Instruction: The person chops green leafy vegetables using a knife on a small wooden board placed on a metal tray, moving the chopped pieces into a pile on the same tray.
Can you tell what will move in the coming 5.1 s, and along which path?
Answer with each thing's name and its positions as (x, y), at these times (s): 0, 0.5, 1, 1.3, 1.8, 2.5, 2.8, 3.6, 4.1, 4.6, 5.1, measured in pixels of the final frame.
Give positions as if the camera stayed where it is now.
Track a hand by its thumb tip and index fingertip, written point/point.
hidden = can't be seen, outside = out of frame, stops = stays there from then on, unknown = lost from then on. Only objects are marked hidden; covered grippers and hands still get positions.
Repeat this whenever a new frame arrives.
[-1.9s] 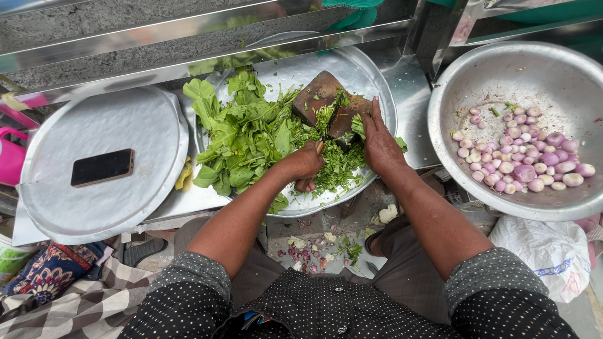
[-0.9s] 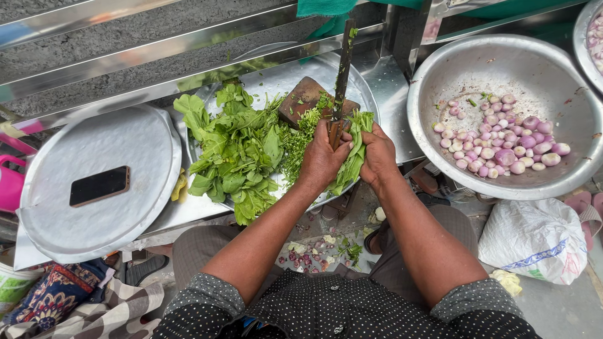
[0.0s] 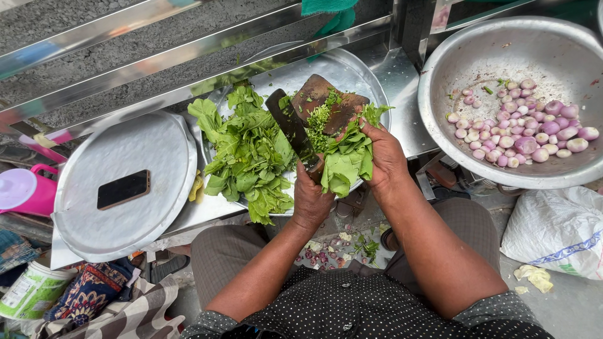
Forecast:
knife with wooden handle: (299, 139) (328, 108) (337, 117) (304, 135) (315, 130) (305, 141) (311, 128) (303, 140) (320, 132) (309, 116) (318, 113)
bunch of green leaves: (351, 153) (352, 148) (364, 152) (361, 158) (350, 172) (342, 171) (343, 151) (335, 124) (331, 108) stops
left hand: (337, 177)/(319, 155) (352, 157)/(335, 144) (351, 168)/(336, 150) (340, 176)/(324, 168) (345, 171)/(324, 159) (334, 161)/(325, 156) (333, 150)/(324, 146) (323, 156)/(311, 154) (329, 149)/(323, 148) (319, 132)/(309, 130) (319, 130)/(307, 125)
right hand: (363, 119)/(355, 116) (360, 144)/(348, 130) (369, 143)/(362, 137) (369, 147)/(357, 139) (367, 153)/(338, 156) (340, 158)/(336, 145) (337, 152)/(339, 137) unknown

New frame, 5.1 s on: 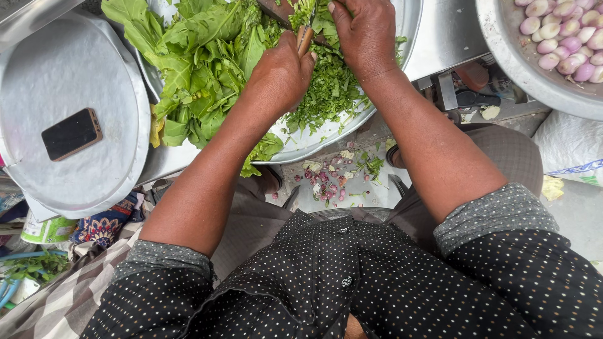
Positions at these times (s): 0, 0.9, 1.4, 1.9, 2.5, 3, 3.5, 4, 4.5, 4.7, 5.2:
knife with wooden handle: (308, 25) (308, 40) (317, 29) (314, 41) (314, 50) (325, 57) (316, 51) (321, 51) (327, 56) (331, 61) (317, 42)
bunch of green leaves: (327, 19) (330, 21) (334, 23) (331, 26) (331, 26) (334, 29) (332, 28) (333, 18) (343, 17) (351, 24) (338, 17)
left hand: (310, 55)/(293, 47) (315, 66)/(303, 57) (321, 56)/(304, 43) (314, 72)/(298, 55) (314, 86)/(302, 78) (327, 88)/(313, 74) (318, 89)/(308, 82) (325, 88)/(310, 77) (334, 95)/(324, 90) (336, 96)/(325, 87) (319, 83)/(308, 72)
right hand: (333, 5)/outside (340, 3)/outside (335, 7)/(335, 3) (332, 5)/(334, 2) (336, 11)/(338, 10) (332, 15)/(333, 12) (331, 11)/(332, 9) (328, 15)/(330, 12) (330, 20)/(333, 15) (333, 20)/(345, 12) (341, 46)/(332, 10)

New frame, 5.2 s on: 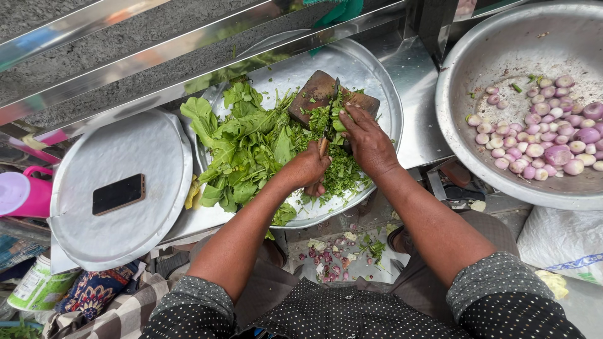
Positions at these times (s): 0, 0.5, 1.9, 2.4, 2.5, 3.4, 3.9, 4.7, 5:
knife with wooden handle: (328, 130) (320, 121) (326, 141) (329, 143) (325, 137) (330, 147) (330, 138) (336, 141) (327, 129)
bunch of green leaves: (344, 115) (338, 119) (341, 128) (342, 122) (342, 120) (341, 125) (344, 119) (348, 124) (346, 120)
left hand: (329, 158)/(320, 150) (322, 150)/(311, 144) (324, 170)/(312, 162) (327, 170)/(313, 157) (318, 169)/(305, 160) (334, 172)/(322, 163) (335, 171)/(326, 168) (340, 167)/(332, 163) (328, 156)/(316, 149)
right hand: (346, 134)/(340, 111) (343, 122)/(339, 111) (340, 124)/(340, 118) (336, 123)/(337, 117) (336, 122)/(338, 117) (335, 125)/(336, 120) (340, 123)/(342, 119) (346, 143)/(346, 122) (344, 136)/(342, 125)

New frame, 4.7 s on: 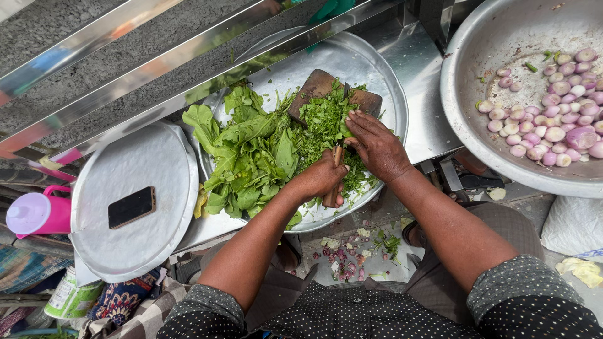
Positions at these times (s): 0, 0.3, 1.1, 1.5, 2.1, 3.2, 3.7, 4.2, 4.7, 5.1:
knife with wooden handle: (340, 139) (329, 128) (337, 139) (342, 141) (336, 143) (341, 136) (348, 135) (335, 126) (298, 142) (333, 139)
bunch of green leaves: (351, 122) (348, 118) (350, 118) (351, 120) (349, 118) (347, 113) (348, 115) (339, 112) (343, 100) (345, 110)
left hand: (346, 166)/(337, 162) (332, 156)/(320, 149) (336, 172)/(323, 160) (340, 173)/(329, 165) (339, 174)/(331, 170) (340, 168)/(328, 157) (341, 167)/(332, 153) (337, 158)/(326, 149) (306, 172)/(298, 167) (337, 166)/(327, 161)
right hand: (349, 141)/(348, 120) (348, 134)/(344, 123) (349, 129)/(342, 124) (351, 128)/(346, 125) (350, 130)/(348, 127) (356, 129)/(349, 126) (360, 133)/(352, 132) (351, 130)/(349, 117) (332, 129)/(319, 114) (354, 125)/(354, 106)

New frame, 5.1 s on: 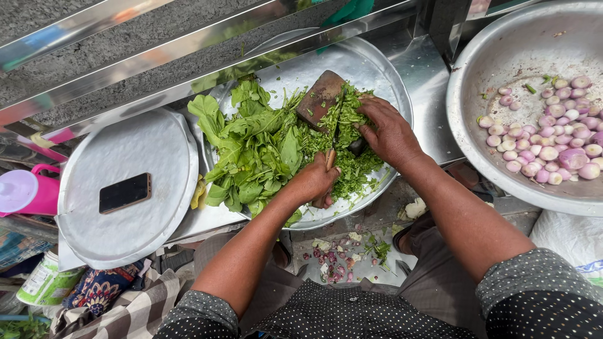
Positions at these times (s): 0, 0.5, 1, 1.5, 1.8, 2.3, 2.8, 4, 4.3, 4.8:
knife with wooden handle: (334, 141) (340, 134) (338, 136) (339, 127) (346, 140) (349, 141) (357, 140) (320, 147) (323, 152) (207, 175)
bunch of green leaves: (351, 113) (352, 111) (350, 110) (351, 112) (353, 111) (351, 112) (351, 115) (334, 149) (335, 154) hidden
left hand: (338, 168)/(326, 163) (341, 159)/(328, 150) (333, 164)/(319, 155) (335, 158)/(321, 144) (343, 170)/(332, 154) (342, 169)/(332, 151) (356, 169)/(345, 156) (320, 181)/(307, 170) (322, 182)/(313, 176) (243, 199)/(241, 195)
right hand: (358, 128)/(359, 109) (359, 122)/(363, 115) (356, 128)/(353, 120) (364, 128)/(356, 121) (363, 129)/(360, 125) (366, 126)/(359, 125) (369, 131)/(364, 129) (335, 177)/(328, 154) (358, 155)/(353, 139) (300, 107)/(280, 104)

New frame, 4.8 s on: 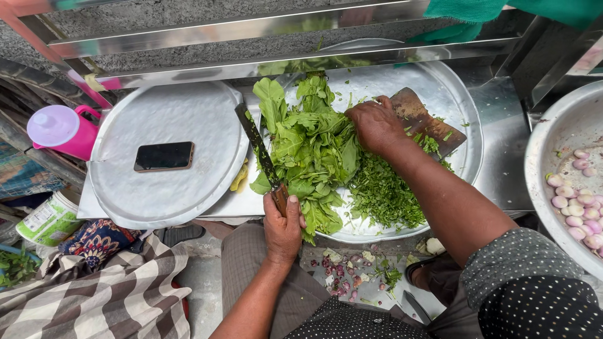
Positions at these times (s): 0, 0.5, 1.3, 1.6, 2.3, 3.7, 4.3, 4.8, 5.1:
knife with wooden handle: (265, 162) (265, 154) (266, 155) (271, 155) (271, 151) (276, 151) (276, 153) (378, 160) (412, 145)
bunch of leafy greens with long stems: (337, 122) (323, 121) (453, 68) (483, 81) (418, 141) (426, 152) (420, 130) (420, 138) (424, 141)
left hand: (295, 196)/(290, 191) (288, 187)/(283, 182) (289, 189)/(284, 183) (290, 189)/(285, 185) (293, 188)/(286, 181) (296, 188)/(288, 181) (297, 192)/(289, 184) (378, 192)/(365, 182) (404, 174)/(387, 168)
right hand: (367, 122)/(346, 113) (340, 130)/(335, 121) (464, 96)/(489, 74) (504, 101)/(507, 86) (438, 160)/(403, 135) (445, 156)/(438, 142) (430, 149)/(433, 133) (423, 155)/(432, 133) (421, 160)/(427, 145)

